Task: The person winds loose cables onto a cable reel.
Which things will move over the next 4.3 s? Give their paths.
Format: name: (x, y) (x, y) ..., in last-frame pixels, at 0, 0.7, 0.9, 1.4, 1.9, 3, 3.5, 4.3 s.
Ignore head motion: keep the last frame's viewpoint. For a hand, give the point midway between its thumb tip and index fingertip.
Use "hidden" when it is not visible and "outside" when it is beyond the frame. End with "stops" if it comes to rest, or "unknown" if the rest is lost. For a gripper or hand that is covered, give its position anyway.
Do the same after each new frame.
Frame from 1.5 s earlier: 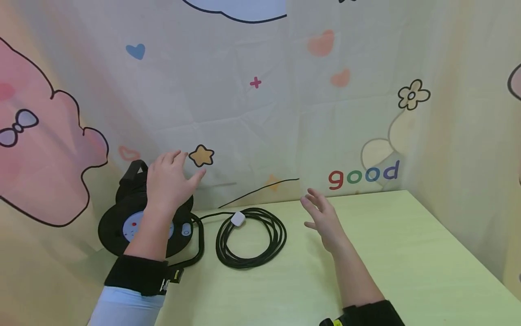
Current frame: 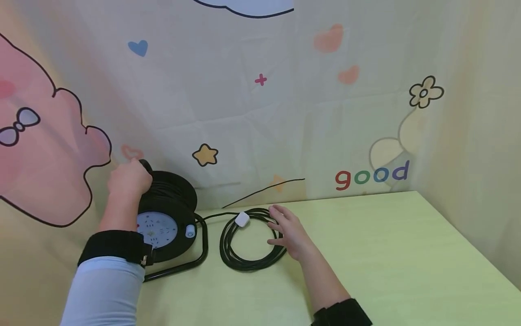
black cable reel with blue socket face: (157, 222) (164, 231) (167, 235) (169, 244) stops
coiled black cable with white plug: (253, 239) (253, 239) (253, 239) (253, 239) (253, 239) (259, 242) (263, 242) (290, 249)
left hand: (152, 168) (156, 172) (158, 174) (158, 179) stops
right hand: (274, 204) (282, 203) (284, 203) (289, 206) (289, 203) (268, 262) (274, 262) (321, 261)

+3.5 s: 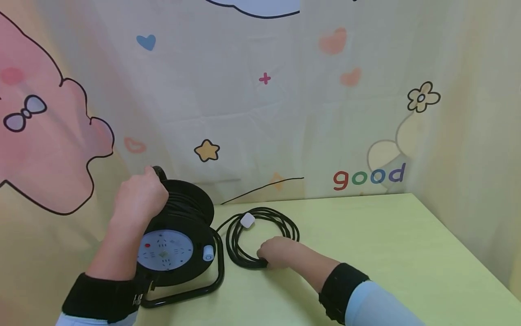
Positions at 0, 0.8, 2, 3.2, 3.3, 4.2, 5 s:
coiled black cable with white plug: (262, 237) (288, 244) (320, 249) (320, 250) (320, 250) (321, 249) (317, 256)
left hand: (164, 175) (165, 174) (175, 168) (204, 218) (206, 224) (218, 243) (218, 243)
right hand: (272, 257) (318, 257) (354, 253) (267, 206) (260, 209) (252, 232) (291, 219)

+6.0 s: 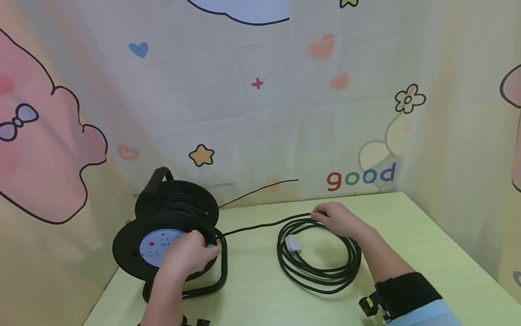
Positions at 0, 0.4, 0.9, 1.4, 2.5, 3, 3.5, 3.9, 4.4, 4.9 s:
coiled black cable with white plug: (319, 254) (317, 255) (313, 256) (310, 253) (306, 251) (305, 252) (307, 251) (307, 249) (311, 249) (317, 247)
left hand: (216, 250) (219, 256) (212, 265) (193, 277) (161, 273) (153, 269) stops
right hand: (312, 215) (302, 215) (287, 216) (266, 216) (246, 220) (242, 225) (263, 228) (281, 222) (295, 208) (304, 192)

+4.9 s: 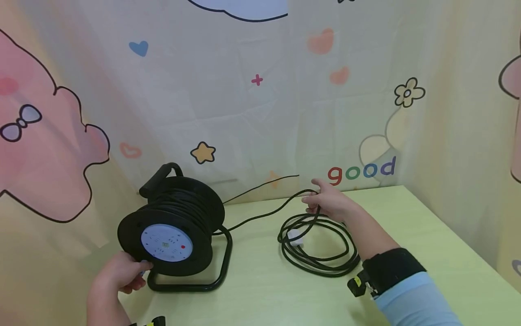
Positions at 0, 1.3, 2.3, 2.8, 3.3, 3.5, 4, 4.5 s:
black cable reel with blue socket face: (172, 229) (172, 229) (172, 230) (172, 229) (173, 229) (175, 229) (184, 227) (185, 226)
coiled black cable with white plug: (319, 241) (344, 243) (345, 245) stops
left hand: (159, 266) (158, 265) (142, 245) (144, 227) (152, 220) (158, 222) (183, 221) (203, 223)
right hand: (306, 187) (324, 200) (302, 208) (288, 211) (271, 213) (268, 213) (266, 215) (258, 223)

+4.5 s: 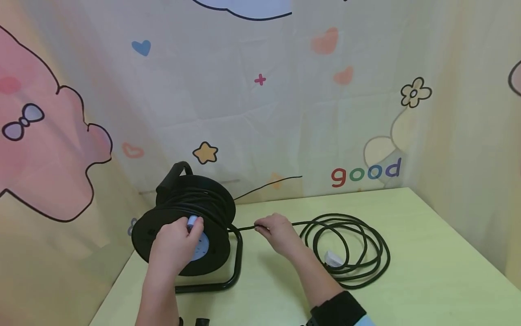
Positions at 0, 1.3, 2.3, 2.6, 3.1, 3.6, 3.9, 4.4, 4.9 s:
left hand: (204, 224) (212, 225) (212, 226) (212, 226) (213, 225) (215, 225) (221, 230) (224, 243) (228, 251)

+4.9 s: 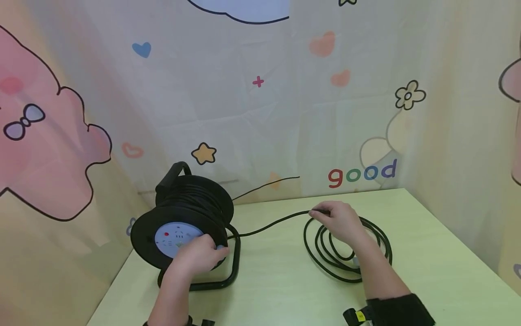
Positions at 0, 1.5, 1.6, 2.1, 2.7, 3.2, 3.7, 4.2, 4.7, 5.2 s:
left hand: (226, 250) (203, 273) (201, 273) (198, 272) (199, 272) (199, 272) (198, 273) (198, 272) (191, 271) (178, 268)
right hand: (310, 210) (267, 218) (266, 218) (265, 221) (282, 224) (321, 219) (337, 220) (337, 218) (331, 213) (318, 213)

